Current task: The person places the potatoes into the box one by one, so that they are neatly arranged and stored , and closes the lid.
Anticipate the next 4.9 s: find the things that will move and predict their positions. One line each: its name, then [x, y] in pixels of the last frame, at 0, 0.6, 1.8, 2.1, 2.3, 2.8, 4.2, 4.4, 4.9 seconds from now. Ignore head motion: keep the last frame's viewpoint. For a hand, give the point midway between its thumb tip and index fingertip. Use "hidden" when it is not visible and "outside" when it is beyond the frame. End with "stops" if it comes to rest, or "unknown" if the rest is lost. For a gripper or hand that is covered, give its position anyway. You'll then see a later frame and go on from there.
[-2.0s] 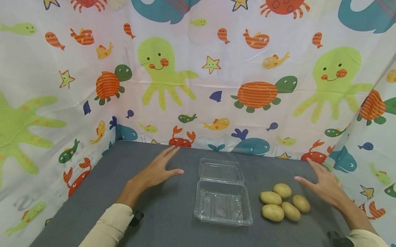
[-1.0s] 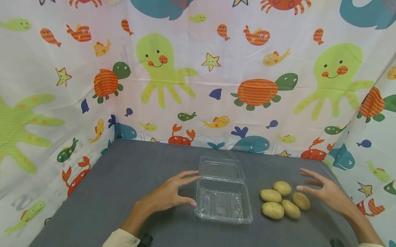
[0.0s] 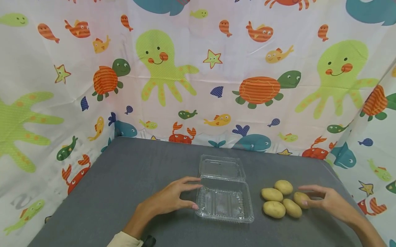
small yellow potato: [302, 200] [302, 199] [303, 196] [302, 191] [298, 189] [288, 185] [262, 179] [259, 180] [247, 183]
right hand: [298, 193] [299, 196] [300, 193] [299, 188] [296, 186] [286, 183] [260, 178] [258, 179] [246, 182]

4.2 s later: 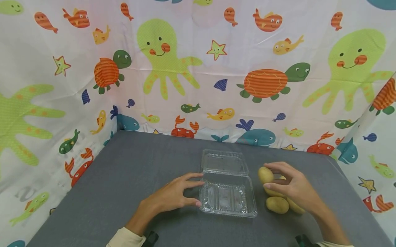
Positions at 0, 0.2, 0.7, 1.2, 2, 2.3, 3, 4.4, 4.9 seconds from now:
small yellow potato: [266, 175] [262, 176] [250, 179] [241, 179] [231, 182] [226, 183] [217, 184] [211, 187] [210, 187]
right hand: [264, 174] [261, 175] [249, 178] [241, 179] [231, 181] [226, 182] [217, 183] [210, 186] [210, 186]

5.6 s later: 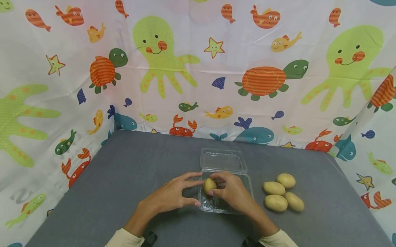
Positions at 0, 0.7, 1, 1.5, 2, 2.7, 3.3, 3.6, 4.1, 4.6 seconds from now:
right hand: [211, 184] [213, 185] [212, 185] [213, 184] [214, 184] [217, 181] [228, 174] [238, 168] [251, 161] [268, 158]

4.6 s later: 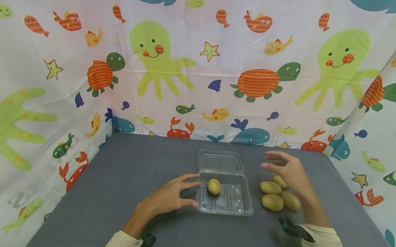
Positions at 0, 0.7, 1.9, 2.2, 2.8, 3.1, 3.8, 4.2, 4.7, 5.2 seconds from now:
plump yellow potato: [281, 181] [281, 181] [281, 181] [282, 179] [282, 180] [283, 180] [283, 179] [283, 179] [283, 176] [282, 169]
right hand: [264, 158] [278, 159] [286, 172] [287, 172] [284, 175] [282, 176] [282, 177] [282, 177] [282, 174] [280, 167]

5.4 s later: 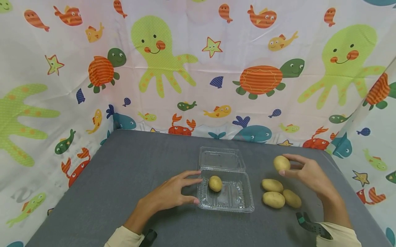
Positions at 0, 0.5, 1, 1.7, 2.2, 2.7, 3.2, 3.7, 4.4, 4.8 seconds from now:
plump yellow potato: [282, 164] [271, 163] [259, 165] [244, 171] [237, 175] [232, 178] [228, 182] [227, 184] [225, 186] [223, 186]
right hand: [279, 162] [269, 161] [258, 163] [244, 170] [237, 174] [232, 177] [228, 180] [227, 183] [225, 185] [223, 185]

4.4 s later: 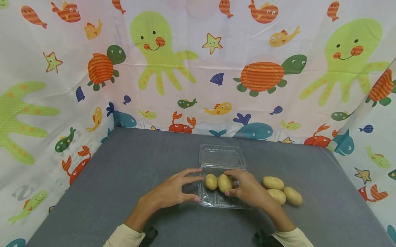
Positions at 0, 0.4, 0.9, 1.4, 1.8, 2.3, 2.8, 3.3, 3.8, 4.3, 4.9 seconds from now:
right hand: [225, 182] [224, 182] [224, 183] [224, 183] [225, 182] [228, 177] [237, 169] [248, 163] [260, 161] [266, 163] [270, 168]

